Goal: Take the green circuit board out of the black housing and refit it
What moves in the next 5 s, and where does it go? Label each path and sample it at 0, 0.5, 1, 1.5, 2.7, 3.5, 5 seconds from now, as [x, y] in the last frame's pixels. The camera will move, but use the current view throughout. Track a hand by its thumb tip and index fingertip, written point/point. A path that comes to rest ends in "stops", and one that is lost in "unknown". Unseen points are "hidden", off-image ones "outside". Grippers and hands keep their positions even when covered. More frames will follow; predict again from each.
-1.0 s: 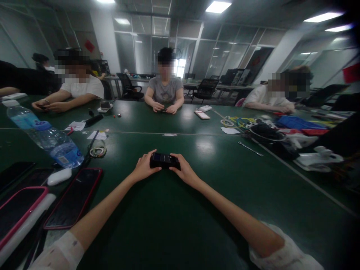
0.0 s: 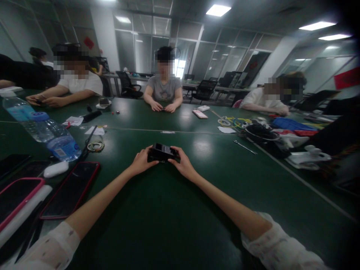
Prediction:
black rectangular housing: [165, 152] [176, 143] [182, 144] [183, 147] [180, 148] [167, 148] [163, 154]
right hand: [170, 159]/[171, 148] [179, 152]/[185, 142] [184, 152]/[191, 144] [184, 153]/[191, 146] [183, 154]/[188, 146] [174, 157]/[175, 145] [170, 162]/[169, 151]

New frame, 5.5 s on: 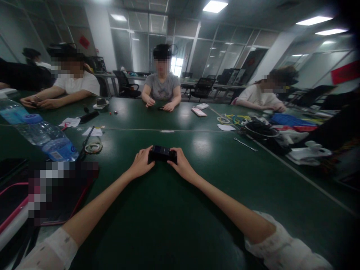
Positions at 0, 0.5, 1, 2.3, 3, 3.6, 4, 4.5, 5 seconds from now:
black rectangular housing: [163, 154] [163, 154] [168, 150] [183, 148] [183, 148] [172, 144] [166, 151] [163, 154] [163, 154]
right hand: [170, 162]/[171, 150] [170, 161]/[171, 149] [171, 157]/[175, 146] [185, 154]/[191, 146] [184, 154]/[190, 146] [176, 153]/[179, 143] [172, 158]/[172, 147] [170, 161]/[169, 149] [170, 162]/[170, 149]

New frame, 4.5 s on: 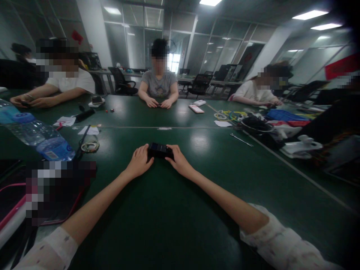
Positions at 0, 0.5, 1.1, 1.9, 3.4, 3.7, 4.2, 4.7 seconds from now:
black rectangular housing: [160, 151] [160, 151] [161, 151] [162, 151] [182, 143] [181, 143] [166, 144] [161, 150]
right hand: [168, 158]/[166, 146] [168, 158]/[167, 146] [167, 158]/[169, 144] [168, 157]/[169, 146] [182, 148]/[190, 141] [181, 149]/[187, 142] [173, 151]/[175, 139] [168, 157]/[168, 145]

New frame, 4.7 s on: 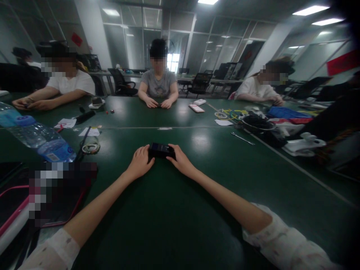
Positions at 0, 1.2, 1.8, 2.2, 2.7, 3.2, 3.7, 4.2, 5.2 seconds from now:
black rectangular housing: [161, 151] [163, 151] [177, 141] [177, 145] [177, 144] [170, 141] [164, 148] [163, 151] [170, 141]
right hand: [168, 157]/[168, 145] [168, 158]/[169, 146] [179, 148]/[185, 140] [179, 150]/[185, 141] [179, 151]/[183, 142] [175, 149]/[179, 139] [169, 156]/[171, 143] [168, 159]/[169, 146] [174, 151]/[179, 139]

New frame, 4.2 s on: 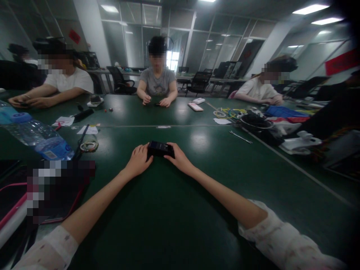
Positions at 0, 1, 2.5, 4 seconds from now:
black rectangular housing: [161, 149] [169, 140] [163, 144] [161, 150]
right hand: [166, 157]/[167, 144] [172, 149]/[178, 138] [169, 153]/[171, 138] [168, 156]/[167, 144]

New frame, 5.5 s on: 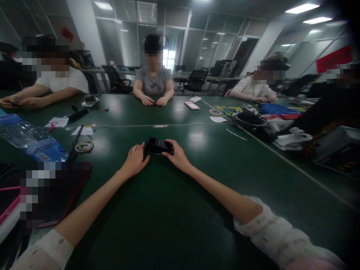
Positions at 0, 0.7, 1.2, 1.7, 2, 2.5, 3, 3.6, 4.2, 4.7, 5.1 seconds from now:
black rectangular housing: [160, 146] [174, 141] [174, 141] [174, 136] [164, 139] [159, 144] [159, 145] stops
right hand: [164, 153]/[166, 141] [175, 147]/[182, 137] [175, 147]/[181, 137] [175, 143]/[181, 135] [169, 147]/[173, 135] [166, 150]/[167, 137] [166, 151]/[166, 139] [164, 154]/[164, 142] stops

